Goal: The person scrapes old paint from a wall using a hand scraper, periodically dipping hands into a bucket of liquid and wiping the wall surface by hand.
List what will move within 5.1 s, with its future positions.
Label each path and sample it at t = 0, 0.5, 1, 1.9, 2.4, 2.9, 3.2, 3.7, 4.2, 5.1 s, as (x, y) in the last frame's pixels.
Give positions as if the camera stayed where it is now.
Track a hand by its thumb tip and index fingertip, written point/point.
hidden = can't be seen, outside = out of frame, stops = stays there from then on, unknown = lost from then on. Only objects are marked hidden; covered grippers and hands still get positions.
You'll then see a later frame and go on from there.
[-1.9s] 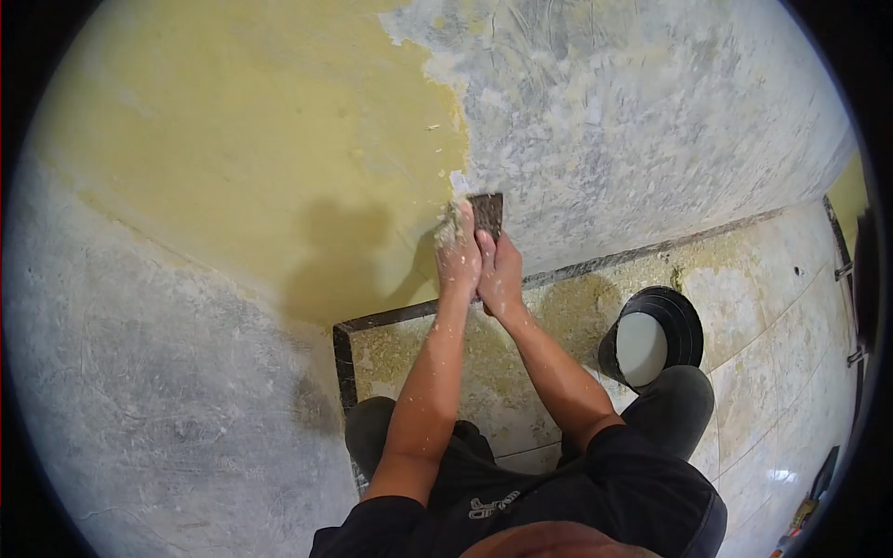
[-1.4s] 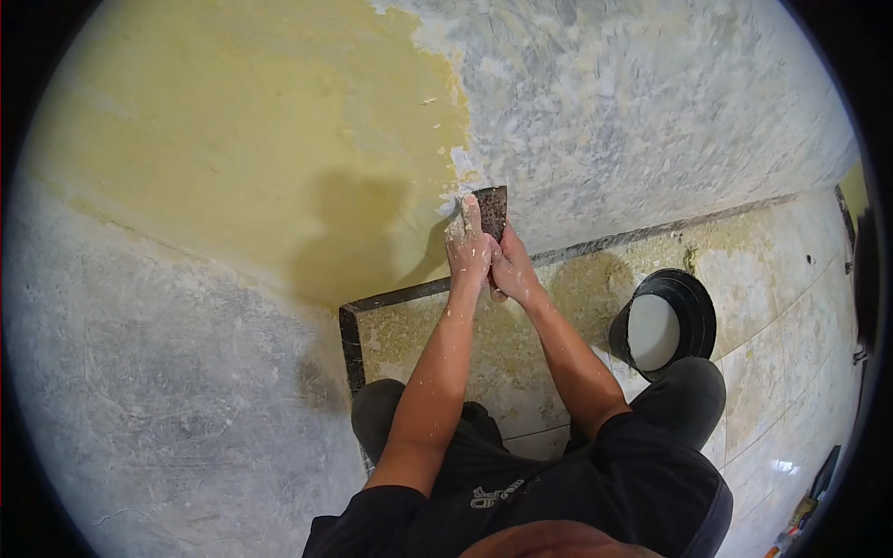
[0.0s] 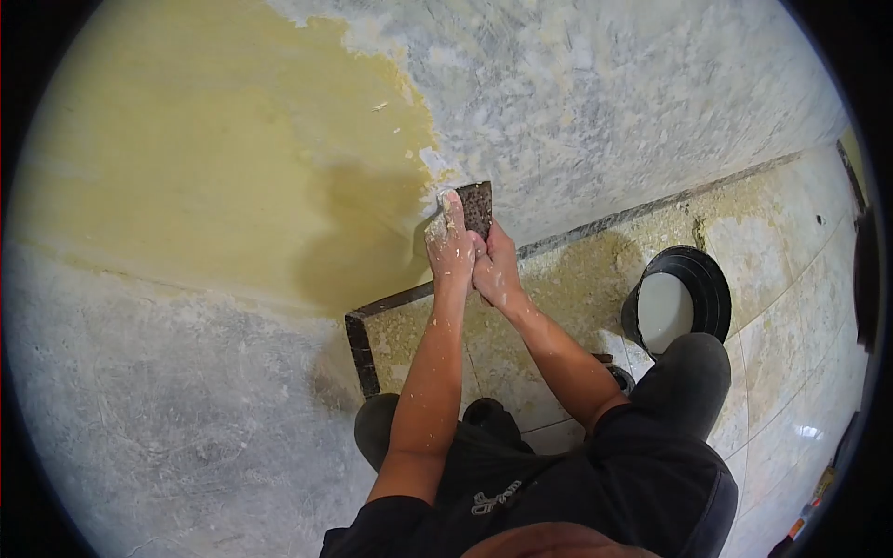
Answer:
metal paint scraper with wooden handle: (477, 218) (478, 210) (477, 199) (481, 204) (473, 186) (485, 200) (480, 194) (484, 199) (486, 211) (474, 186)
left hand: (459, 196)/(463, 216) (452, 184)/(464, 206) (455, 189)/(458, 198) (461, 178)/(469, 199) (458, 186)/(436, 156) (459, 176)/(477, 208) (452, 168)/(464, 187) (462, 170)/(478, 198) (467, 192)/(477, 214) (455, 191)/(442, 157)
right hand: (472, 228)/(473, 209) (472, 226)/(470, 207) (471, 217)/(470, 195) (478, 222)/(474, 206) (468, 202)/(463, 184) (479, 219)/(475, 199) (479, 214)/(475, 197) (483, 214)/(481, 193) (482, 226)/(477, 210) (468, 204)/(465, 186)

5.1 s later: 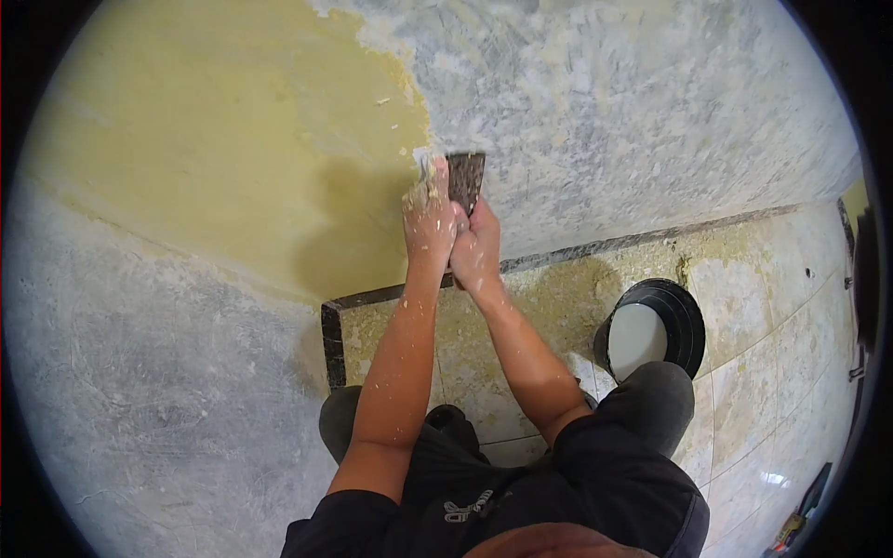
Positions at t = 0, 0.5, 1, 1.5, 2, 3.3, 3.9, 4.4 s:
metal paint scraper with wooden handle: (462, 191) (452, 218) (441, 198) (439, 207) (415, 141) (446, 193) (434, 214) (453, 200)
left hand: (444, 195)/(436, 160) (433, 189)/(434, 203) (421, 180)/(419, 178) (431, 190)/(414, 185) (400, 132)/(393, 129) (425, 183)/(436, 199) (420, 214)/(410, 201) (438, 211)/(426, 172)
right hand: (453, 207)/(453, 191) (445, 233)/(443, 215) (438, 211)/(436, 196) (434, 227)/(433, 210) (409, 171)/(405, 160) (443, 203)/(442, 212) (429, 229)/(424, 224) (446, 209)/(441, 202)

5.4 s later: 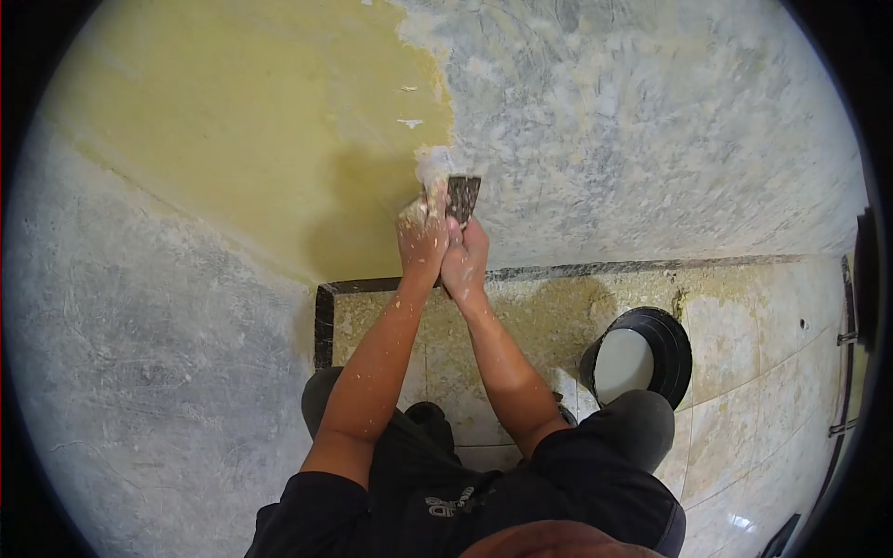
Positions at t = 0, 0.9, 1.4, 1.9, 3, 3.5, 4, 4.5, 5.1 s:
metal paint scraper with wooden handle: (459, 208) (490, 226) (482, 219) (454, 131) (478, 186) (480, 177) (447, 105) (515, 180) (494, 188)
left hand: (440, 214)/(433, 178) (475, 230)/(476, 197) (471, 204)/(464, 212) (436, 97)/(435, 130) (456, 166)/(462, 177) (452, 152)/(463, 166) (414, 89)/(422, 101) (478, 164)/(518, 188) (477, 185)/(472, 156)
right hand: (452, 221)/(447, 214) (484, 234)/(478, 228) (476, 232)/(472, 221) (452, 144)/(449, 145) (474, 196)/(469, 199) (473, 191)/(471, 198) (438, 134)/(432, 132) (513, 203)/(514, 216) (481, 201)/(474, 202)

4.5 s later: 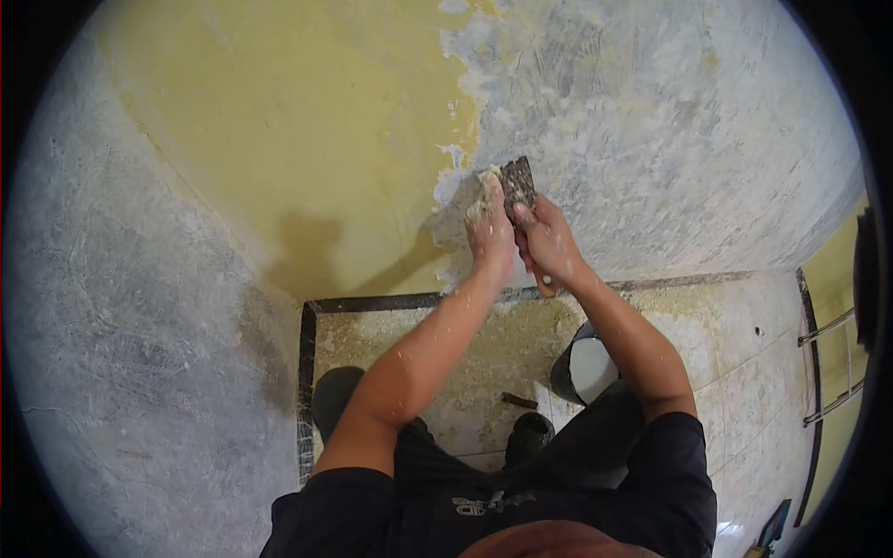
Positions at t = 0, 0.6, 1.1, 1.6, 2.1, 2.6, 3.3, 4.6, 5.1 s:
metal paint scraper with wooden handle: (518, 195) (495, 206) (491, 172) (488, 197) (491, 203) (493, 155) (501, 183) (564, 213) hidden
left hand: (493, 183)/(517, 203) (480, 204)/(478, 182) (476, 170)/(474, 151) (477, 188)/(470, 175) (484, 182)/(476, 193) (487, 138)/(477, 154) (500, 164)/(483, 174) (547, 216)/(565, 245) (584, 360)/(590, 355)
right hand: (518, 210)/(517, 220) (486, 214)/(479, 216) (485, 183)/(480, 183) (483, 204)/(478, 202) (485, 212)/(479, 209) (485, 174)/(482, 175) (495, 193)/(491, 198) (570, 230)/(575, 226) (589, 375)/(590, 373)

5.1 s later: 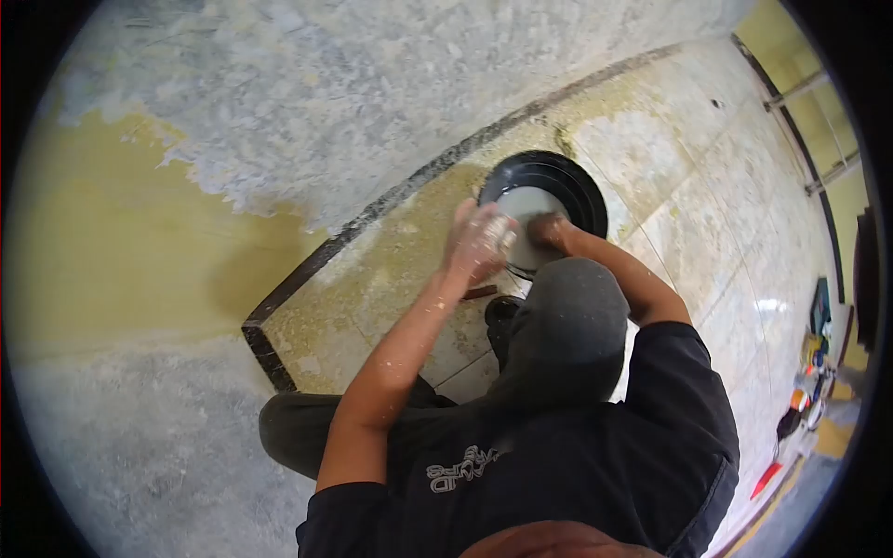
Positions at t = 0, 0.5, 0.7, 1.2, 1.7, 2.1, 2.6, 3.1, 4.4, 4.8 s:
metal paint scraper with wooden handle: hidden hidden hidden hidden (539, 134) (206, 143) (222, 144) (215, 149) stops
left hand: (503, 234)/(507, 225) (513, 253)/(519, 228) (438, 214)/(438, 178) (88, 188)/(85, 154) (165, 204)/(147, 161) (177, 161)/(212, 165) (197, 140)/(217, 158) (193, 140)/(221, 158) (208, 155)/(233, 166) (194, 157)/(215, 173)
right hand: (535, 233)/(536, 229) (526, 235)/(523, 225) (537, 226)/(542, 219) (588, 207)/(593, 210) (525, 130)/(532, 133) (192, 141)/(206, 163) (208, 143)/(218, 144) (208, 148)/(214, 163) (216, 156)/(224, 161) (214, 155)/(223, 154)

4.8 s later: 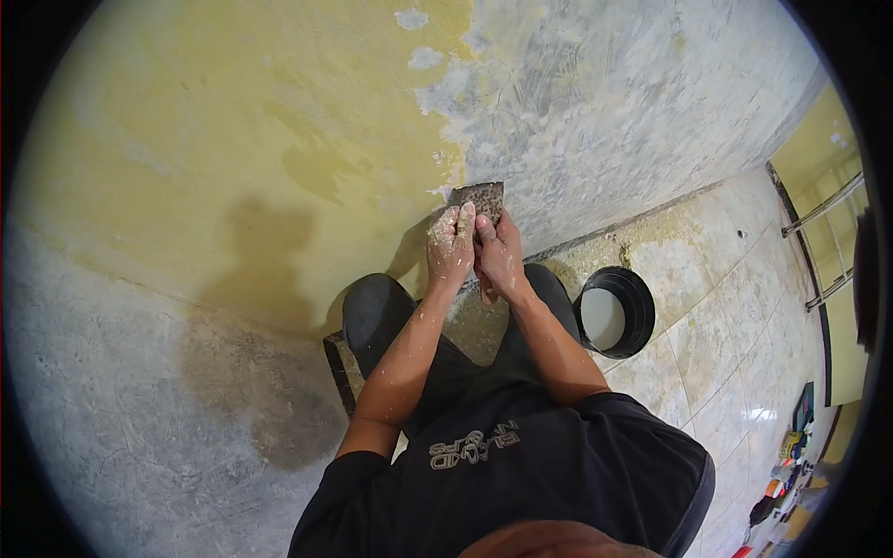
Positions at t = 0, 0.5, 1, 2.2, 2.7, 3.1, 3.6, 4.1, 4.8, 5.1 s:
metal paint scraper with wooden handle: (483, 213) (486, 202) (483, 206) (463, 221) (459, 210) (464, 210) (468, 201) (465, 172) (458, 171) (456, 164)
left hand: (471, 207)/(468, 223) (475, 196)/(472, 207) (471, 195)/(469, 209) (450, 217)/(448, 229) (445, 206)/(446, 223) (452, 206)/(456, 219) (455, 198)/(461, 211) (453, 171)/(456, 187) (446, 172)/(449, 181) (442, 171)/(448, 184)
right hand: (481, 212)/(476, 212) (485, 202)/(481, 207) (483, 206)/(475, 206) (458, 222)/(453, 214) (458, 215)/(453, 205) (463, 210)/(456, 207) (466, 206)/(458, 199) (465, 183)/(458, 181) (457, 186)/(449, 181) (454, 178)/(441, 171)

